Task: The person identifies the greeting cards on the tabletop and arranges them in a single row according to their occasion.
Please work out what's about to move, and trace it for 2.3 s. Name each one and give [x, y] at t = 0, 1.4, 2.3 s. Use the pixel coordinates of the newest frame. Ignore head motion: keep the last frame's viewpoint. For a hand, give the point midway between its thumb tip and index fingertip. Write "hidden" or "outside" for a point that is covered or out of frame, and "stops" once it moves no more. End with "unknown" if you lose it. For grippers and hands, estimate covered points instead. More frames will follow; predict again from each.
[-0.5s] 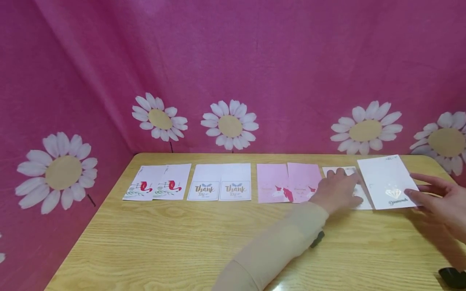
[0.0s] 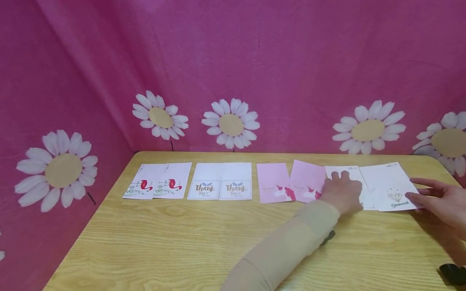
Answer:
right hand: [401, 181] [401, 188] [363, 184]

